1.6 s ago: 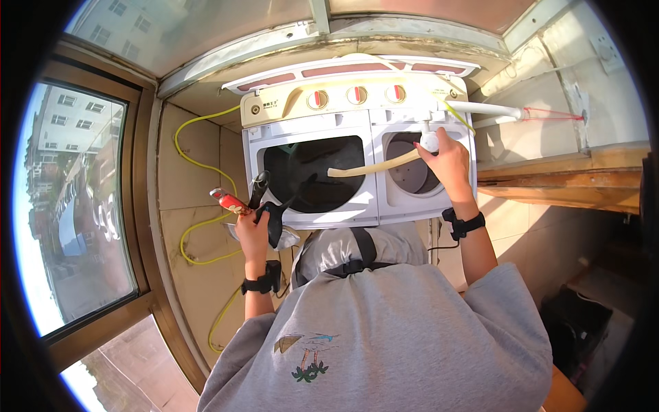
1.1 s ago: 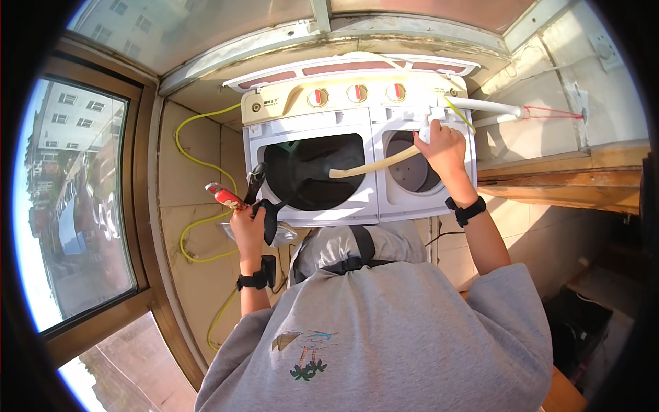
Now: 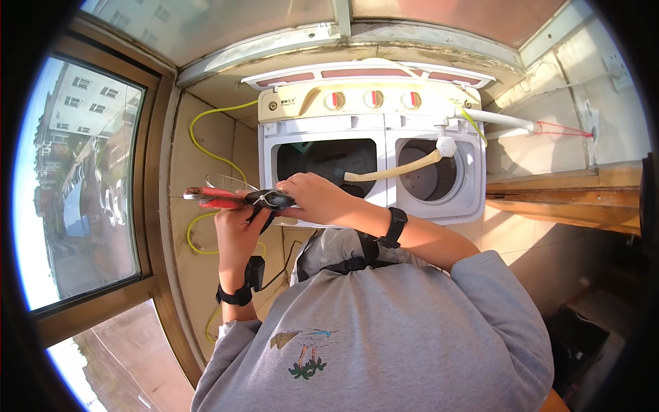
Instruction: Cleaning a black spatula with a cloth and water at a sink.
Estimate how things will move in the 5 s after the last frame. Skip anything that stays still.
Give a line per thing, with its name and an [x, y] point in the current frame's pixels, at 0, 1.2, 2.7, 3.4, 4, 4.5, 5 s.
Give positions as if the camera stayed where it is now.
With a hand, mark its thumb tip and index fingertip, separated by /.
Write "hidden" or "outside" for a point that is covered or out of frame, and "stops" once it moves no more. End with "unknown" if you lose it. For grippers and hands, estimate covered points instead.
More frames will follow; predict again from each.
black spatula: [276, 211] [261, 191] [273, 196] [276, 199] [279, 210] [281, 212] [286, 215]
bunch of metal utensils with red and black handles: [242, 200] [177, 209] [192, 209] [192, 209] [187, 209] [188, 213] [185, 220]
left hand: [265, 209]/[260, 208] [195, 234]/[165, 200] [221, 204]/[214, 196] [216, 200]/[212, 195] [212, 201]/[214, 205] [218, 201]/[218, 205] [219, 210]/[214, 208]
right hand: [281, 209]/[283, 186] [353, 175]/[354, 157] [277, 209]/[290, 196] [307, 200]/[309, 194] [333, 203]/[323, 199] [326, 210]/[330, 207] [330, 208]/[336, 209]

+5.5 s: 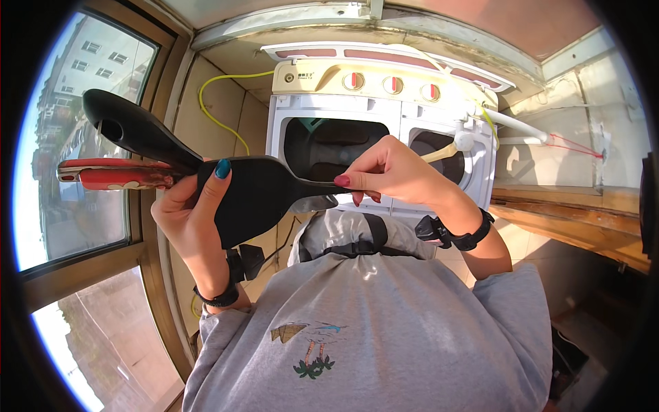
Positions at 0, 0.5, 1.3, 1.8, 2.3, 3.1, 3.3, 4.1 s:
black spatula: [304, 188] [297, 217] [307, 230] [329, 207] [483, 325] [487, 363] [488, 352] [517, 361]
bunch of metal utensils with red and black handles: [180, 173] [148, 191] [152, 194] [207, 108] [505, 233] [605, 307] [612, 304] [604, 343]
left hand: [224, 167]/[218, 163] [156, 196]/[160, 186] [162, 201]/[170, 192] [215, 120]/[211, 124] [456, 185]/[443, 193] [600, 293]/[594, 289] [605, 299]/[598, 295] [603, 329]/[601, 340]
right hand: [339, 185]/[350, 200] [385, 222]/[356, 209] [389, 236]/[366, 222] [423, 237]/[414, 242] [519, 355]/[492, 344] [458, 376]/[453, 383] [464, 365]/[461, 370] [511, 360]/[506, 362]

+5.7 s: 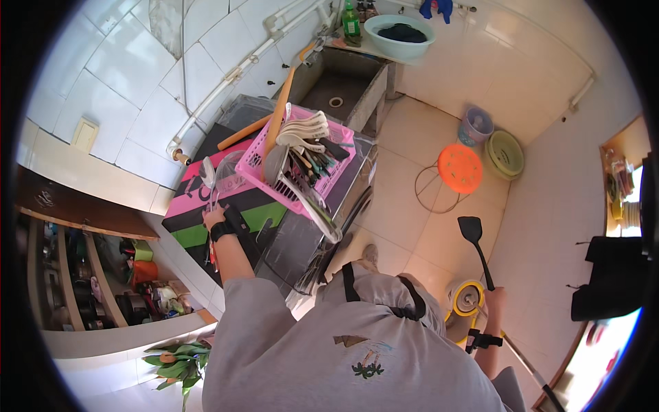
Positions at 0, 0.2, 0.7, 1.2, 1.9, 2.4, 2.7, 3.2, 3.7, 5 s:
black spatula: [480, 252] [474, 223] [444, 106] [391, 57] [334, 61] [322, 48] [315, 29] [307, 30] [314, 25] [314, 12]
bunch of metal utensils with red and black handles: [213, 204] [225, 199] stops
grey mesh dishcloth: hidden hidden hidden hidden [339, 14] [343, 28] [344, 35] [347, 45] [325, 23] [325, 13]
left hand: [224, 203]/[221, 206] [226, 212]/[222, 217] [181, 336]/[183, 328] [343, 90]/[375, 107] [308, 54]/[309, 61] [309, 44]/[303, 58] [304, 26]/[298, 37] [291, 30]/[288, 39] [297, 26]/[293, 32] [352, 28]/[352, 32]
right hand: [487, 297]/[492, 299] [486, 261]/[489, 264] [475, 136]/[481, 141] [431, 77]/[439, 82] [387, 57]/[385, 57] [346, 51]/[347, 49] [350, 53]/[351, 53] [346, 43]/[350, 40] [324, 24]/[325, 21] outside/[312, 13]

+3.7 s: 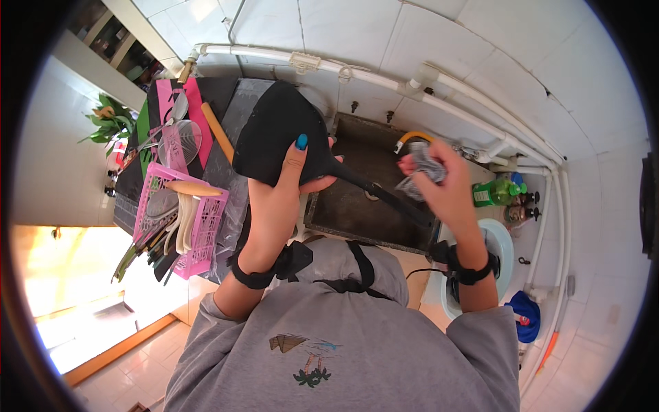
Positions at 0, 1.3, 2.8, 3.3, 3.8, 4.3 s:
black spatula: [340, 170] [439, 137] [432, 158] [429, 153] [447, 160] [456, 160]
grey mesh dishcloth: [420, 169] [418, 174] [428, 175] [429, 180] [449, 155] [458, 153]
left hand: [302, 139]/[313, 128] [403, 233]/[394, 235] [374, 220]/[372, 259] [379, 219]/[378, 251] [392, 219]/[379, 220] [408, 222]/[404, 211]
right hand: [416, 167]/[426, 167] [463, 152]/[407, 142] [470, 166]/[424, 157] [427, 192]/[419, 162] [457, 146]/[446, 144] [467, 152]/[448, 153]

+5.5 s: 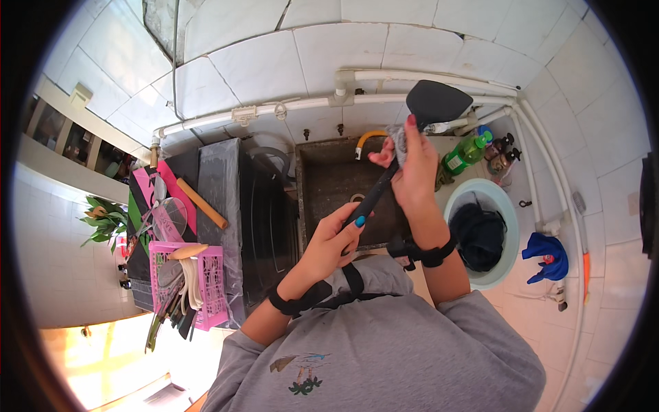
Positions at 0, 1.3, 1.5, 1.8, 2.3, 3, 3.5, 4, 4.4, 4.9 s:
black spatula: [403, 150] [373, 134] [376, 150] [380, 157] [383, 160] [381, 156] [367, 140] [379, 158] [375, 159] [361, 143]
grey mesh dishcloth: [399, 139] [357, 172] [372, 144] [381, 136] [384, 142] [377, 152] [350, 183] [379, 149] [376, 146] [441, 137]
left hand: [362, 223]/[369, 212] [352, 216]/[356, 219] [345, 219]/[351, 245] [348, 231]/[351, 255] [353, 229]/[355, 250] [355, 230]/[359, 254] [326, 224]/[343, 253] [332, 252]/[345, 263] [334, 242]/[343, 254] [321, 226]/[336, 248]
right hand: [413, 120]/[395, 135] [353, 156]/[350, 174] [384, 117]/[364, 145] [402, 106]/[375, 131] [400, 109]/[378, 130] [399, 128]/[370, 151] [333, 199]/[336, 187] [393, 137]/[365, 161] [397, 125]/[366, 153] [426, 128]/[433, 114]

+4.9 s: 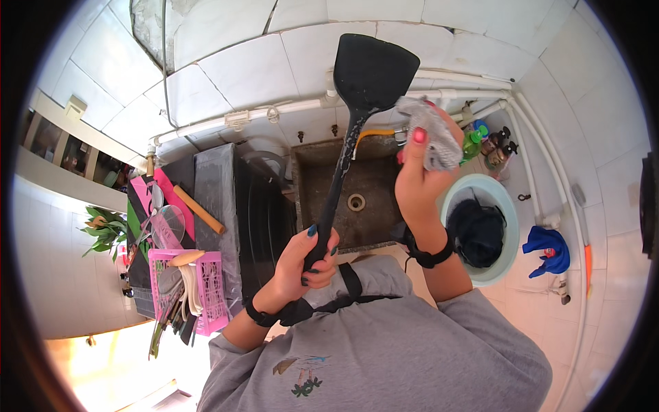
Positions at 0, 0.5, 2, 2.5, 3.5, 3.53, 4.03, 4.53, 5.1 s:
black spatula: [349, 144] [364, 149] [370, 163] [370, 158] [368, 169] [366, 169] [367, 173] [356, 181] [300, 150]
grey mesh dishcloth: [430, 134] [359, 174] [379, 170] [350, 204] [390, 161] [388, 159] [410, 170] [358, 194] [395, 156]
left hand: [312, 229]/[329, 251] [320, 234]/[333, 256] [316, 256]/[330, 282] [325, 249]/[323, 239] [303, 251]/[296, 238] [305, 250]/[297, 237] [299, 255]/[291, 241] [296, 264]/[287, 250] [280, 249]/[308, 260]
right hand: [414, 126]/[421, 111] [340, 196]/[333, 173] [352, 186]/[347, 169] [336, 227]/[326, 206] [366, 185]/[359, 154] [364, 186]/[357, 156] [393, 161]/[383, 150] [344, 197]/[336, 181] [367, 150]/[347, 128]

